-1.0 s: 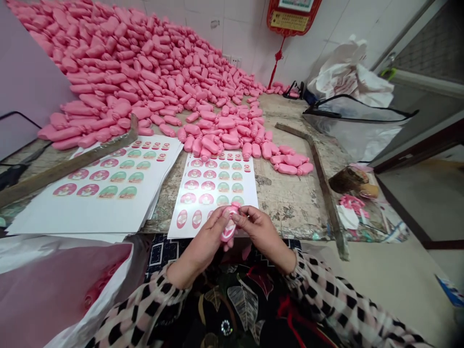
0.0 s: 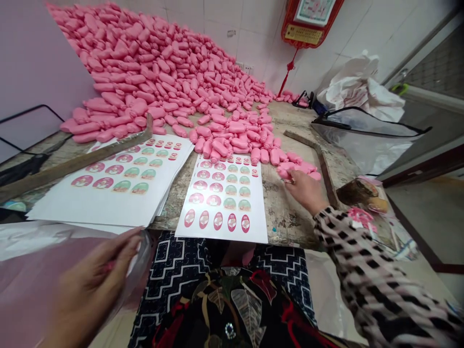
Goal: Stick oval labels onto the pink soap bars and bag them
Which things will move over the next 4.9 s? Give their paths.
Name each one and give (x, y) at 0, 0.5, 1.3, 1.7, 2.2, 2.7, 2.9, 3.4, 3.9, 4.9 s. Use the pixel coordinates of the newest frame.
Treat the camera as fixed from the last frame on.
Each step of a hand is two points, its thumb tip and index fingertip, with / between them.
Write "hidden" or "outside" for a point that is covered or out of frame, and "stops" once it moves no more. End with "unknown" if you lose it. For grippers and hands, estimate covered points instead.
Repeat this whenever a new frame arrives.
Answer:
pink soap bar: (284, 174) (221, 232) (244, 251) (244, 252) (244, 252) (244, 252) (245, 253) (244, 252) (243, 252) (221, 234)
small metal blade tool: (285, 181) (257, 218) (252, 219) (252, 220) (253, 225) (252, 219) (252, 217) (251, 219) (251, 220) (249, 215)
left hand: (141, 247)/(140, 232) (236, 235)/(235, 228) (236, 255)/(249, 234) (238, 255)/(250, 234) (239, 255)/(251, 233) (238, 255)/(251, 235) (239, 255)/(251, 234) (237, 256)/(252, 232) (235, 253)/(253, 231) (220, 207)/(231, 215)
right hand: (282, 183)/(284, 175) (257, 224)/(252, 219) (257, 221)/(255, 223) (257, 221)/(255, 222) (257, 226)/(255, 227) (255, 221)/(253, 224) (255, 218)/(252, 220) (252, 220)/(254, 223) (252, 221)/(252, 223) (252, 215)/(254, 220)

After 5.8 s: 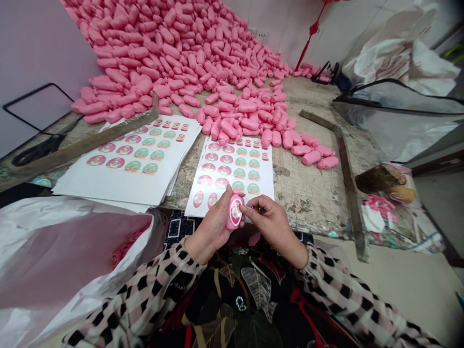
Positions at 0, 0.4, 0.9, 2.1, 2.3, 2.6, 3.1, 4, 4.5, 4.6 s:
pink soap bar: (327, 162) (327, 162) (327, 162) (309, 166) (316, 168) (285, 191) (239, 241) (237, 235) stops
small metal blade tool: (242, 208) (247, 210) (249, 211) (302, 184) (308, 181) (296, 191) (255, 225) (248, 200) (247, 203) (247, 205)
right hand: (244, 207)/(246, 212) (248, 210)/(251, 210) (238, 214)/(245, 200) (306, 179)/(307, 172) (309, 181)/(311, 172) (290, 207)/(284, 188) (253, 230)/(238, 214) (251, 200)/(252, 203) (251, 204)/(251, 207) (251, 205)/(251, 208)

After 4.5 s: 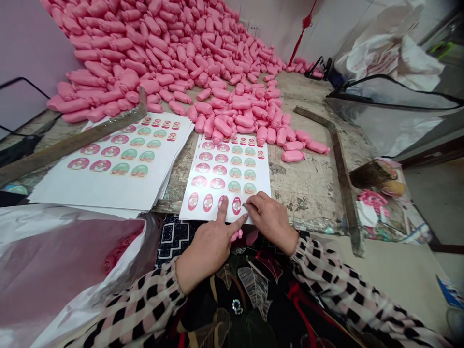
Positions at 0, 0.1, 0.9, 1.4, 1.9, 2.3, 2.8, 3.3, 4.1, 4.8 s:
pink soap bar: (236, 235) (237, 235) (235, 235) (235, 237) (219, 226) (230, 222) (228, 222) (231, 223) (234, 232) (232, 222)
pink oval label: (236, 205) (236, 205) (236, 206) (242, 200) (245, 202) (233, 223) (229, 223) (233, 222) (234, 236) (231, 222)
small metal blade tool: (244, 204) (245, 205) (241, 200) (247, 195) (251, 195) (239, 212) (238, 211) (242, 209) (249, 211) (245, 220)
left hand: (231, 234)/(247, 214) (231, 235)/(247, 214) (228, 235)/(247, 212) (229, 236)/(245, 218) (215, 196)/(235, 202) (223, 192)/(239, 197) (225, 192)/(241, 198) (224, 193)/(241, 200) (234, 200)/(245, 213) (224, 195)/(235, 203)
right hand: (248, 205)/(248, 207) (248, 206)/(248, 208) (240, 200)/(245, 203) (247, 194)/(249, 198) (250, 195)/(254, 200) (240, 212)/(244, 215) (239, 210)/(241, 215) (238, 216)/(241, 212) (239, 218)/(249, 210) (232, 232)/(242, 213)

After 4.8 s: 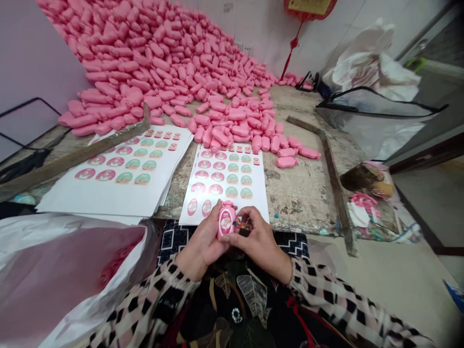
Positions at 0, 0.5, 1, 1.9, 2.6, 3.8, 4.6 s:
pink soap bar: (286, 162) (286, 162) (283, 166) (212, 230) (219, 238) (219, 237) (199, 234)
pink oval label: (219, 208) (219, 208) (219, 208) (219, 208) (219, 208) (219, 210) (226, 198)
small metal blade tool: (241, 222) (280, 172) (263, 182) (227, 203) (227, 204) (224, 204) (232, 195)
right hand: (228, 234)/(238, 216) (282, 178)/(278, 175) (287, 174)/(287, 167) (231, 203)/(232, 204) (230, 204)/(231, 206) (225, 203)/(230, 205) (231, 195)/(237, 197)

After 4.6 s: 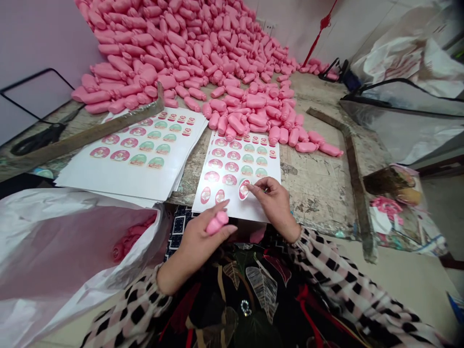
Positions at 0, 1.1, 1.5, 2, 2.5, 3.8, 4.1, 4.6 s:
pink soap bar: (216, 223) (229, 212) (236, 213) hidden hidden hidden hidden hidden
pink soap bar: (307, 147) (307, 147) (307, 147) (306, 145) (296, 147) (219, 225) stops
pink oval label: (244, 189) (232, 211) (239, 215) hidden hidden hidden hidden hidden
small metal blade tool: (250, 187) (241, 205) (252, 203) (304, 152) (295, 152) (229, 192) (229, 193) (227, 197)
left hand: (229, 222)/(231, 202) (245, 218)/(243, 201) (252, 230)/(250, 204) unknown
right hand: (250, 186)/(255, 190) (239, 209)/(241, 210) (242, 206)/(244, 203) (304, 156)/(301, 152) (296, 157)/(296, 149) (232, 191)/(233, 193) (232, 192)/(233, 194) (231, 197)/(231, 200)

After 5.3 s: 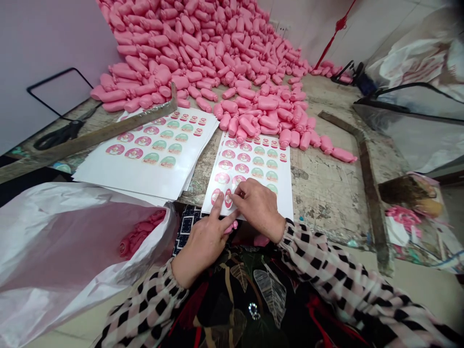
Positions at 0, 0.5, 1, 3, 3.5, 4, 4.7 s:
pink soap bar: (231, 227) (212, 221) (243, 201) hidden hidden hidden hidden
pink soap bar: hidden hidden hidden hidden (311, 164) (309, 162) (205, 215)
pink oval label: (228, 198) (242, 188) (242, 200) hidden hidden hidden hidden
small metal blade tool: (233, 194) (248, 187) (249, 197) hidden hidden hidden (238, 188)
left hand: (230, 228)/(240, 210) (215, 203)/(225, 198) (234, 179)/(252, 184) unknown
right hand: (234, 193)/(240, 198) (248, 188)/(254, 193) (253, 198)/(257, 202) unknown

